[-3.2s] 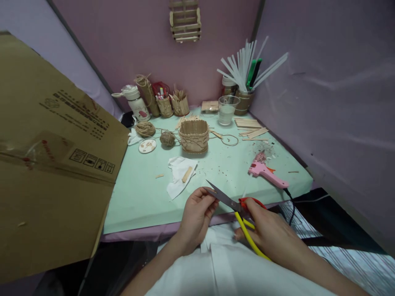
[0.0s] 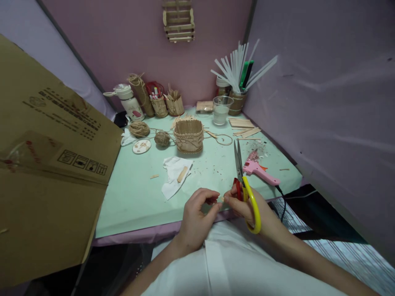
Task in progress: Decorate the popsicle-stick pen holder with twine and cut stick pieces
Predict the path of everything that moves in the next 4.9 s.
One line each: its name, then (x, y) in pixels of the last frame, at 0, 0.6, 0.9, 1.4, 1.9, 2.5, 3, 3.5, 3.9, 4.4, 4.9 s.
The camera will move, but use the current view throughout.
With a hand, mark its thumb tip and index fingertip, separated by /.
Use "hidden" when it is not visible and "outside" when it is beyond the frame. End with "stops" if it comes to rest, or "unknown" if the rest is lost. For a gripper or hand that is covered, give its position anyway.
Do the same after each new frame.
red and yellow scissors: (243, 182) (239, 184) (234, 199) (235, 205) (234, 205) (238, 204) (235, 205) (235, 206) (237, 208) (240, 206) (250, 188)
small cut popsicle-stick piece: (220, 200) (219, 199) (212, 194) (210, 196) (210, 196) (212, 195) (211, 195) (211, 196) (212, 196) (214, 198) (216, 197)
left hand: (219, 204)/(220, 198) (218, 199)/(212, 191) (212, 196)/(205, 188) (212, 197)/(202, 188) (213, 198)/(202, 191) (213, 196)/(203, 191) (212, 197)/(202, 190) (213, 198)/(202, 192) (214, 199)/(202, 194) (215, 199)/(203, 193) (214, 195)/(207, 189)
right hand: (224, 195)/(233, 193) (221, 198)/(228, 197) (229, 217)/(238, 203) (236, 223)/(245, 207) (235, 226)/(244, 210) (241, 216)/(247, 210) (235, 223)/(247, 211) (237, 220)/(247, 213) (238, 221)/(248, 214) (242, 217)/(250, 212) (229, 201)/(235, 197)

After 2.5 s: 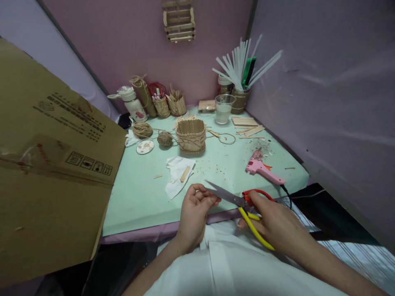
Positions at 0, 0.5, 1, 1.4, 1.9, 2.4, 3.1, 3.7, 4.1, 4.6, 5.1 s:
red and yellow scissors: (241, 204) (239, 205) (239, 205) (241, 208) (244, 206) (253, 188) (249, 189) (240, 190) (238, 203) (238, 205) (240, 206)
right hand: (245, 215)/(251, 210) (239, 223)/(251, 210) (241, 220)/(251, 213) (242, 221)/(252, 213) (246, 216)/(255, 212) (232, 201)/(239, 197) (226, 197)/(233, 192) (226, 207)/(235, 196) (238, 220)/(247, 206) (238, 227)/(248, 209) (242, 218)/(249, 210)

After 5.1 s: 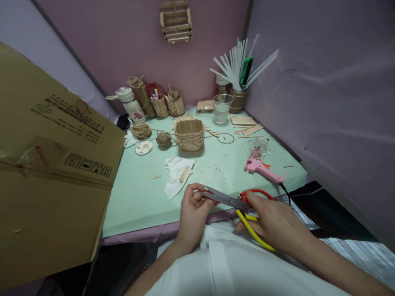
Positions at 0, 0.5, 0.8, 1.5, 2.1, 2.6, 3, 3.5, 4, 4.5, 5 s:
red and yellow scissors: (239, 206) (241, 200) (238, 204) (239, 207) (243, 197) (238, 202) (238, 203) (239, 205) (242, 199) (236, 203) (236, 204)
left hand: (215, 197)/(204, 190) (213, 192)/(210, 189) (213, 195)/(207, 187) (214, 195)/(203, 182) (213, 191)/(211, 189) (213, 194)/(210, 191) (213, 194)/(211, 192) (215, 194)/(213, 194) (213, 191)/(211, 189) (214, 194)/(210, 193) (215, 195)/(211, 194)

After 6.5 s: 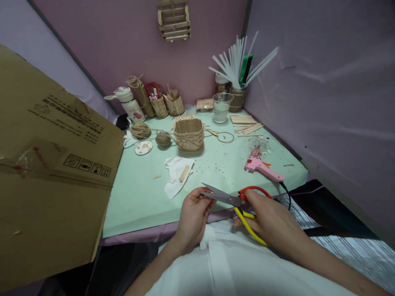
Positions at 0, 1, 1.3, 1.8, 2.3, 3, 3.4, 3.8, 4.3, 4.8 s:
red and yellow scissors: (237, 203) (248, 195) (245, 196) (237, 203) (237, 203) (239, 205) (249, 192) (241, 182) (236, 179) (247, 174)
small cut popsicle-stick piece: (212, 194) (213, 193) (214, 193) (212, 193) (212, 195) (214, 197) (215, 195) (220, 198) (222, 201) hidden
left hand: (213, 193)/(209, 192) (213, 191)/(210, 186) (214, 192)/(212, 189) (214, 194)/(211, 192) (214, 195)/(212, 194) (216, 195)/(215, 195) (214, 193)/(213, 194) (220, 198)/(218, 195) (222, 203)/(221, 200) (212, 197)/(216, 196)
right hand: (239, 214)/(246, 207) (242, 206)/(254, 207) (241, 209)/(252, 209) (239, 213)/(248, 207) (239, 213)/(248, 208) (241, 213)/(250, 210) (242, 203)/(257, 205) (225, 196)/(233, 196) (224, 198)/(232, 195) (233, 189)/(240, 188)

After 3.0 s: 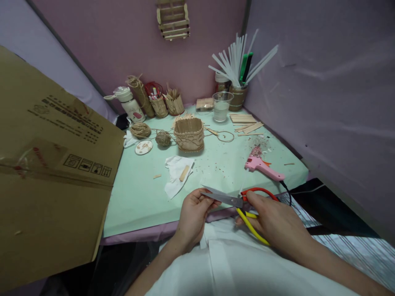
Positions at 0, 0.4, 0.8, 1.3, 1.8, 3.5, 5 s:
red and yellow scissors: (239, 204) (249, 191) (241, 181) (236, 178) (247, 172) hidden (142, 191)
small cut popsicle-stick piece: (214, 196) (215, 194) (220, 197) (222, 200) hidden (164, 193) (203, 190)
left hand: (216, 194)/(214, 194) (213, 192)/(213, 193) (220, 197)/(218, 194) (222, 202)/(221, 199) (212, 196)/(216, 195) (164, 192)/(164, 190) (204, 189)/(200, 179)
right hand: (241, 212)/(250, 209) (242, 202)/(257, 203) (225, 195)/(233, 195) (224, 198)/(232, 194) (233, 188)/(240, 187) unknown

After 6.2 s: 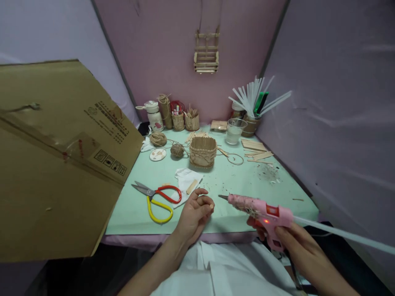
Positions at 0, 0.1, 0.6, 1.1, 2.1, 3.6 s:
pink hot glue gun: (265, 213) (264, 218) (260, 222) (258, 222) stops
right hand: (272, 223)/(257, 223) (271, 228)/(257, 231) (266, 237)/(256, 237) (266, 236)/(252, 230) (265, 234)/(253, 233) (266, 235)/(251, 229)

